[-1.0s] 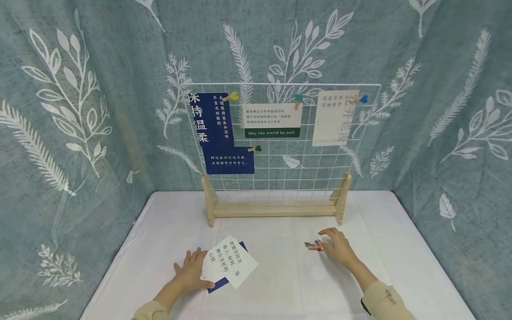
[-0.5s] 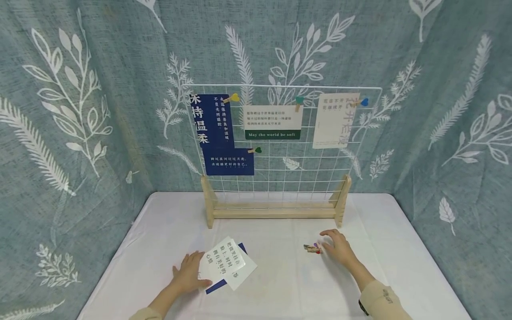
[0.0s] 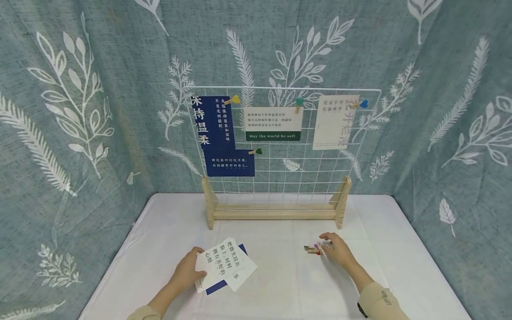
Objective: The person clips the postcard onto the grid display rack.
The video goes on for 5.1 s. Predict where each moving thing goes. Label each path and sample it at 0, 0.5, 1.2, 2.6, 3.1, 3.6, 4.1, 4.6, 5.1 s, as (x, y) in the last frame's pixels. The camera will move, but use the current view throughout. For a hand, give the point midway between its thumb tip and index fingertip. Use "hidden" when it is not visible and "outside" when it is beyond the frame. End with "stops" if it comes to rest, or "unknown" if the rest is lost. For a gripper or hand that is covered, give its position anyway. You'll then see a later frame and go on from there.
white portrait postcard with four lines of text: (218, 263) (217, 262) (221, 250) (247, 231) (257, 229) (261, 230) (257, 228) (261, 229) (266, 227)
wooden clip with purple heart: (317, 245) (317, 245) (317, 245) (317, 245) (319, 245) (320, 246) (322, 245) (319, 235) (317, 229)
left hand: (197, 259) (198, 260) (201, 250) (231, 237) (239, 232) (242, 233) (240, 232) (243, 233) (247, 231)
right hand: (309, 239) (309, 239) (310, 241) (307, 241) (306, 242) (308, 243) (310, 242) (306, 233) (303, 224)

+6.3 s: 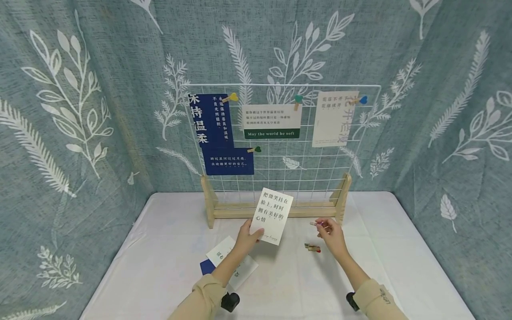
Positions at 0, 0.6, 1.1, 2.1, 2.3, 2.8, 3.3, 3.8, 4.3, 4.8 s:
white portrait postcard with four lines of text: (271, 216) (275, 210) (277, 205) (282, 192) (282, 189) (282, 178) (286, 168) (288, 166) stops
wooden clip with purple heart: (317, 224) (312, 225) (310, 218) (311, 188) (313, 184) (317, 165) (316, 154) (314, 150) (312, 149) (309, 149)
left hand: (252, 222) (256, 218) (259, 213) (266, 199) (264, 198) (265, 186) (269, 178) (270, 175) stops
right hand: (304, 220) (302, 222) (300, 215) (300, 187) (302, 182) (307, 164) (307, 155) (304, 151) (303, 150) (300, 149)

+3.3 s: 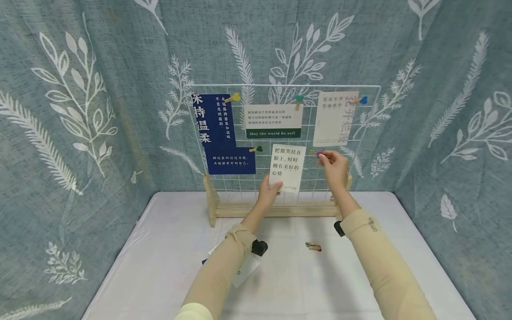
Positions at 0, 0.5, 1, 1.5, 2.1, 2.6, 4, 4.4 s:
wooden clip with purple heart: (317, 154) (315, 150) (313, 148) (310, 148) stops
left hand: (270, 177) (271, 174) (272, 174) (272, 172) (272, 173) (263, 180) (247, 182) (245, 184)
right hand: (308, 154) (305, 151) (304, 149) (301, 148) (300, 149) (306, 154) (308, 169) (307, 176)

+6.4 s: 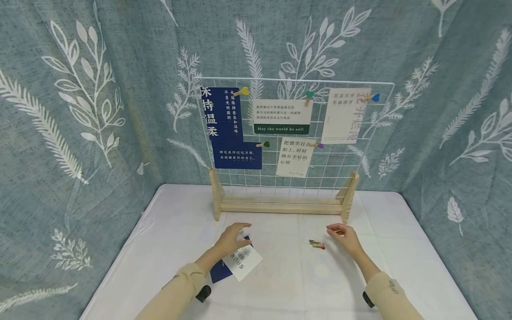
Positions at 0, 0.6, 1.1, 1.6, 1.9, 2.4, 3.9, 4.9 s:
white landscape postcard with two lines of text: (241, 258) (241, 258) (240, 255) (241, 254) (240, 255) (242, 254) (240, 224) (246, 221)
left hand: (241, 231) (232, 238) (226, 241) (221, 244) (222, 246) (224, 244) (222, 218) (222, 206)
right hand: (315, 227) (316, 232) stops

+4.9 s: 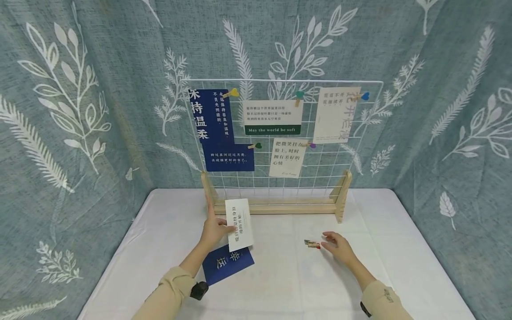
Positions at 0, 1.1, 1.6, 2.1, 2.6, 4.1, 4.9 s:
white landscape postcard with two lines of text: (238, 225) (251, 237) (248, 222) (249, 214) (241, 219) stops
wooden clip with red heart: (314, 245) (314, 245) (314, 245) (315, 246) (314, 245) (310, 232) (310, 232)
left hand: (215, 210) (234, 226) (231, 222) (226, 215) (214, 207) stops
right hand: (311, 237) (305, 241) (305, 242) (307, 244) (307, 243) (309, 228) (301, 232)

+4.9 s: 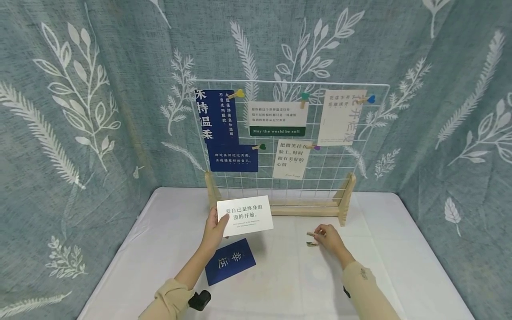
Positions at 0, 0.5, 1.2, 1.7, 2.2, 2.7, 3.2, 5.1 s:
white landscape postcard with two lines of text: (245, 216) (243, 217) (244, 220) (238, 213) (236, 213) (237, 205) (239, 197) (242, 187)
wooden clip with red heart: (313, 234) (317, 232) (313, 223) (310, 217) (299, 199) (280, 191) (272, 184) (261, 176)
left hand: (218, 209) (216, 209) (221, 213) (215, 215) (213, 216) (214, 207) (217, 195) (220, 187)
right hand: (304, 233) (306, 227) (303, 218) (295, 213) (289, 197) (271, 191) (263, 182) (251, 174)

